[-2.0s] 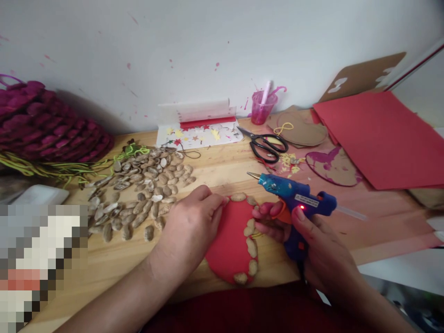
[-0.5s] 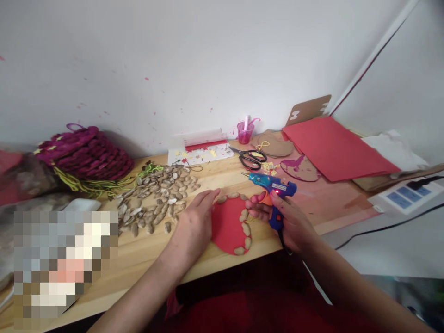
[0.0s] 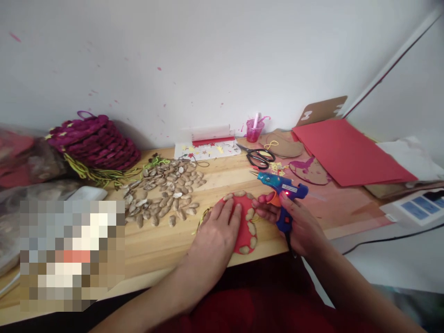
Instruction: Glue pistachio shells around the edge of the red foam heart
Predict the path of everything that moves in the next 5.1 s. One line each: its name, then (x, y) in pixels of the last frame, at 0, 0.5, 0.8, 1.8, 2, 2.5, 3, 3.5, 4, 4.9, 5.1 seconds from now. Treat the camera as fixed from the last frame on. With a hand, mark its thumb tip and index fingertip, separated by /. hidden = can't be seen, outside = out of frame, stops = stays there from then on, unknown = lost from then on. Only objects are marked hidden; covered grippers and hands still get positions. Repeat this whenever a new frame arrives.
blue hot glue gun: (286, 190) (281, 189) (280, 187) (279, 188) (279, 188) (279, 188) (279, 189) (279, 189) (279, 188) (277, 187) (274, 187)
left hand: (226, 227)/(240, 207) (222, 200)/(228, 195) (226, 197)/(229, 196) (225, 195)/(227, 200) (225, 195)/(227, 201) (216, 203)/(227, 190) (223, 215)/(232, 198) (229, 214)/(231, 198) (231, 214)/(230, 203) stops
right hand: (279, 192)/(270, 198) (276, 192)/(267, 199) (274, 191)/(266, 199) (274, 192)/(265, 199) (272, 193)/(264, 198) (272, 193)/(266, 200) (273, 193)/(266, 200) (269, 195)/(264, 199) (271, 192)/(267, 197) (268, 189)/(263, 185) (268, 190)/(260, 189)

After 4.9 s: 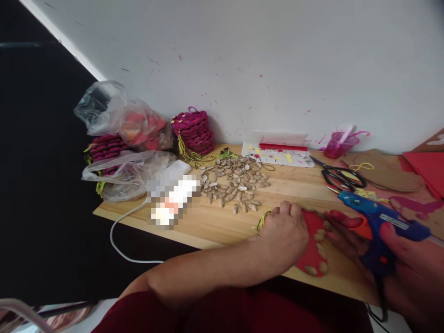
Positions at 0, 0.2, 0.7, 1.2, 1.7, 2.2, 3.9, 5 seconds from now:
blue hot glue gun: (382, 220) (376, 218) (396, 230) (391, 229) (391, 227) (380, 224) hidden (395, 224)
red foam heart with shell border: (307, 240) (304, 239) (298, 240) (298, 238) (298, 239) (301, 236) (301, 235) (298, 238)
left hand: (297, 224)/(294, 216) (294, 222)/(292, 214) (286, 223)/(295, 210) (289, 225)/(297, 210) (289, 228)/(294, 214) (293, 230)/(293, 216) (294, 228)/(293, 217) (287, 226)/(295, 213)
right hand: (365, 218)/(355, 211) (366, 218)/(348, 213) (385, 230)/(362, 229) (383, 231)/(361, 227) (374, 230)/(349, 227) (364, 224)/(350, 222) unknown

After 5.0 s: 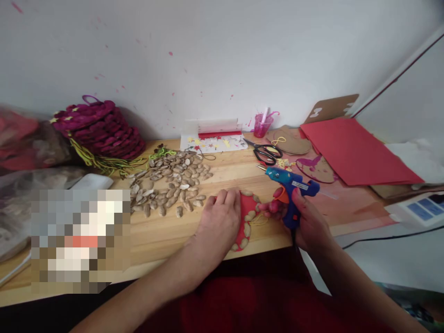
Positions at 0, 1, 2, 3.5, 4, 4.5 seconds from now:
left hand: (231, 210)/(237, 195) (234, 209)/(239, 193) (164, 165)/(180, 161) (148, 157)/(158, 149) (150, 159)/(160, 159) (177, 151)/(181, 151)

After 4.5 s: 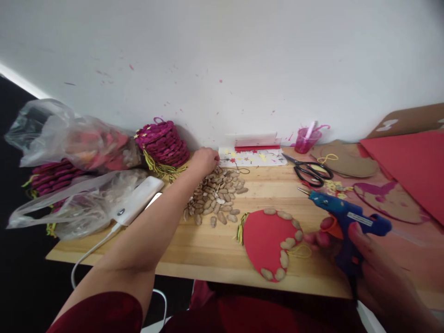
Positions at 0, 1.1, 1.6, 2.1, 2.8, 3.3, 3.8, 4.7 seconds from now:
pistachio shell: hidden hidden hidden hidden hidden (213, 197) (224, 234) (218, 240)
left hand: (215, 162)/(218, 162) (252, 183)/(257, 182) (252, 318)/(295, 305) unknown

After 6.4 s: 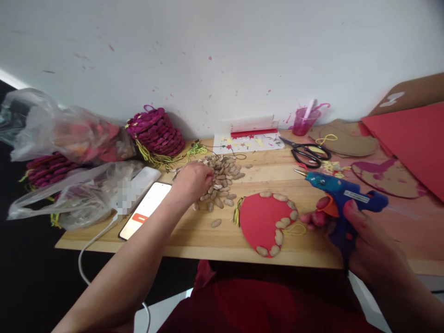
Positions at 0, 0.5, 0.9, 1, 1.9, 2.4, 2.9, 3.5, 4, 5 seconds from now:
blue hot glue gun: (348, 193) (350, 195) (374, 204) (394, 206) (371, 197) (363, 196) (362, 196) (354, 196) stops
pistachio shell: hidden hidden hidden hidden hidden hidden (208, 187) (200, 226) stops
left hand: (208, 178)/(211, 181) (210, 177)/(212, 182) (261, 166)/(263, 169) (281, 164)/(284, 167) (207, 173)/(212, 179) (217, 187)/(224, 184) (211, 186)/(214, 188) (201, 222)/(206, 225) (187, 213)/(194, 216) (207, 222)/(215, 225)
right hand: (341, 204)/(329, 205) (346, 201)/(329, 208) (368, 210)/(340, 216) (384, 209)/(351, 214) (364, 205)/(339, 208) (357, 204)/(335, 206) (356, 204)/(334, 206) (347, 202)/(331, 206) (345, 202)/(332, 207) (349, 204)/(331, 207)

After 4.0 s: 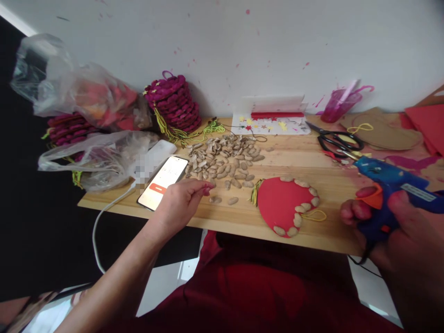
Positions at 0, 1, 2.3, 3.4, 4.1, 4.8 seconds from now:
blue hot glue gun: (401, 185) (404, 185) (406, 186) (369, 176) (419, 194) (423, 196)
red foam heart with shell border: (284, 204) (284, 204) (284, 204) (278, 195) (291, 198) (291, 198)
left hand: (207, 187)/(212, 191) (225, 198)/(233, 202) (245, 209)/(251, 208) (270, 214)/(278, 204) (259, 200)/(265, 191) (233, 204)/(235, 206)
right hand: (392, 189)/(367, 195) (396, 192)/(366, 195) (401, 191)/(367, 195) (360, 180)/(341, 188) (411, 198)/(375, 203) (414, 199)/(378, 202)

